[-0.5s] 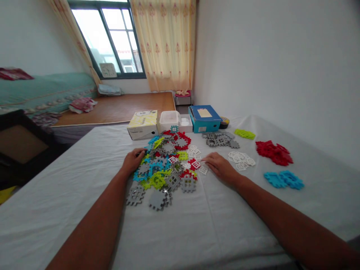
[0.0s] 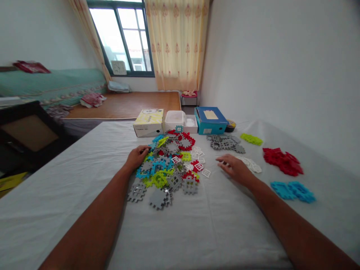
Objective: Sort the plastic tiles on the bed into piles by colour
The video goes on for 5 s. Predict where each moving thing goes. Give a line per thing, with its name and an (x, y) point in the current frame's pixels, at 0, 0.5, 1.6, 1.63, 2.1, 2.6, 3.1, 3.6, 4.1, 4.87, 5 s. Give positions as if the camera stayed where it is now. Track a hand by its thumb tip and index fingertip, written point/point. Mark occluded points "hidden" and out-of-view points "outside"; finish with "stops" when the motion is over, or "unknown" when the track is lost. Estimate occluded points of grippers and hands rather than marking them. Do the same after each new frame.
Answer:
white window-grid tile: (206, 173) (212, 168) hidden hidden hidden hidden hidden hidden hidden hidden hidden
white window-grid tile: (199, 167) (199, 167) (207, 165) (209, 165) (233, 162) hidden hidden hidden hidden hidden hidden
right hand: (220, 165)/(216, 161) (214, 168)/(210, 165) (212, 164)/(206, 162) (215, 163)/(209, 160) (233, 159)/(231, 158) (215, 162)/(207, 158) (205, 165)/(198, 161) (205, 174)/(204, 168) (225, 152)/(223, 150) (205, 157)/(201, 156) (203, 165)/(200, 160)

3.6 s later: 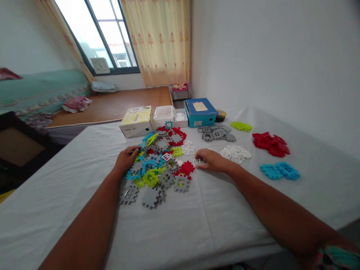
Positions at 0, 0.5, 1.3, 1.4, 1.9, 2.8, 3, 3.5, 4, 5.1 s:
white lattice tile: hidden hidden (199, 160) (199, 160) (203, 158) (211, 149) (224, 147) hidden hidden hidden
white window-grid tile: hidden hidden (193, 157) (193, 157) (193, 157) (193, 157) (193, 157) (193, 157) (224, 147) hidden
white window-grid tile: hidden hidden (191, 162) (191, 162) (191, 162) (191, 162) (191, 162) (191, 162) (191, 162) (221, 150)
right hand: (198, 167)/(196, 161) (215, 143)/(214, 142) (196, 151)/(193, 150) (195, 158)/(191, 154) (202, 157)/(200, 156) (211, 149)/(210, 150) (222, 144)/(220, 145) (196, 163)/(193, 159) (225, 144)/(222, 146) (217, 147)/(217, 148)

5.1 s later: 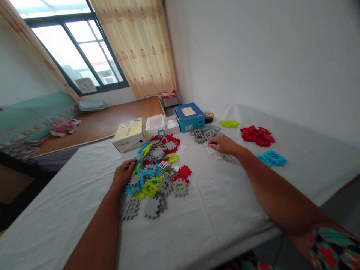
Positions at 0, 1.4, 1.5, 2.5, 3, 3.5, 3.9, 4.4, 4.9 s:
white lattice tile: (181, 151) (184, 155) (186, 156) (215, 154) hidden hidden hidden hidden hidden
solid red square tile: (184, 172) (184, 172) (184, 172) (184, 172) (186, 172) (209, 139) (262, 132) hidden hidden
right hand: (209, 147)/(209, 148) (187, 159)/(188, 159) (186, 160)/(188, 159) (212, 140)/(210, 141) (189, 180)/(182, 171) (209, 146)/(208, 139) (261, 133)/(267, 130) (188, 185)/(174, 179) (188, 189)/(174, 180)

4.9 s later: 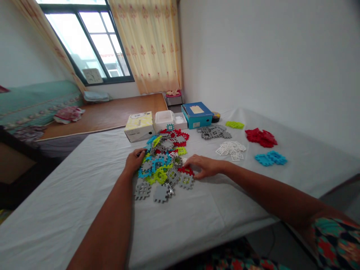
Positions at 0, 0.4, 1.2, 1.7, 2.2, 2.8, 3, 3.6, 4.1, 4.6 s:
red openwork tile: (187, 170) (214, 147) hidden hidden hidden hidden hidden hidden hidden hidden
red square lattice tile: hidden hidden hidden (177, 145) (180, 145) (200, 145) (230, 132) hidden hidden hidden
solid red toothed tile: hidden hidden hidden hidden hidden (187, 147) (187, 147) (187, 147) (187, 147) (202, 148)
right hand: (196, 177)/(183, 168) (219, 154)/(215, 143) (194, 148)/(190, 142) (181, 145)/(179, 140) (180, 149)/(178, 143) (203, 144)/(205, 148) (234, 131)/(233, 129) (240, 127)/(239, 126) (191, 151)/(186, 148) (206, 152)/(202, 147)

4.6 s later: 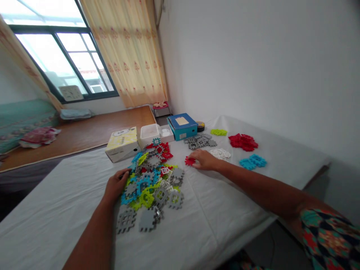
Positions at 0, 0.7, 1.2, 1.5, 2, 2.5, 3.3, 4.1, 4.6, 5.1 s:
red toothed tile: (167, 155) (167, 155) (167, 157) (176, 157) (242, 137) hidden hidden hidden hidden hidden
red openwork tile: hidden (165, 147) (165, 147) (165, 147) (165, 147) (165, 147) (165, 149) (187, 159) (207, 147) hidden
right hand: (194, 164)/(190, 159) (219, 137)/(218, 135) (169, 160)/(166, 156) (179, 160)/(177, 159) (242, 136)/(242, 138) (228, 135)/(226, 134) (167, 154)/(161, 151) (189, 169)/(181, 157) (207, 147)/(204, 145) (223, 135)/(220, 132)

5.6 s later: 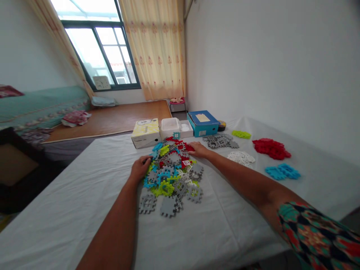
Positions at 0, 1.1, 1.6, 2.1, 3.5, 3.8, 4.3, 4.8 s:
red square lattice tile: (181, 146) (181, 146) (184, 146) (193, 151) hidden hidden hidden hidden
small red openwork tile: hidden hidden hidden (183, 151) (185, 149) (188, 149) (192, 154) (192, 155)
right hand: (189, 155)/(186, 147) (244, 138)/(243, 134) (188, 151)/(180, 142) (196, 157)/(190, 147) (184, 155)/(179, 147) (193, 152)/(189, 147) (201, 155)/(197, 147) (197, 156)/(195, 154)

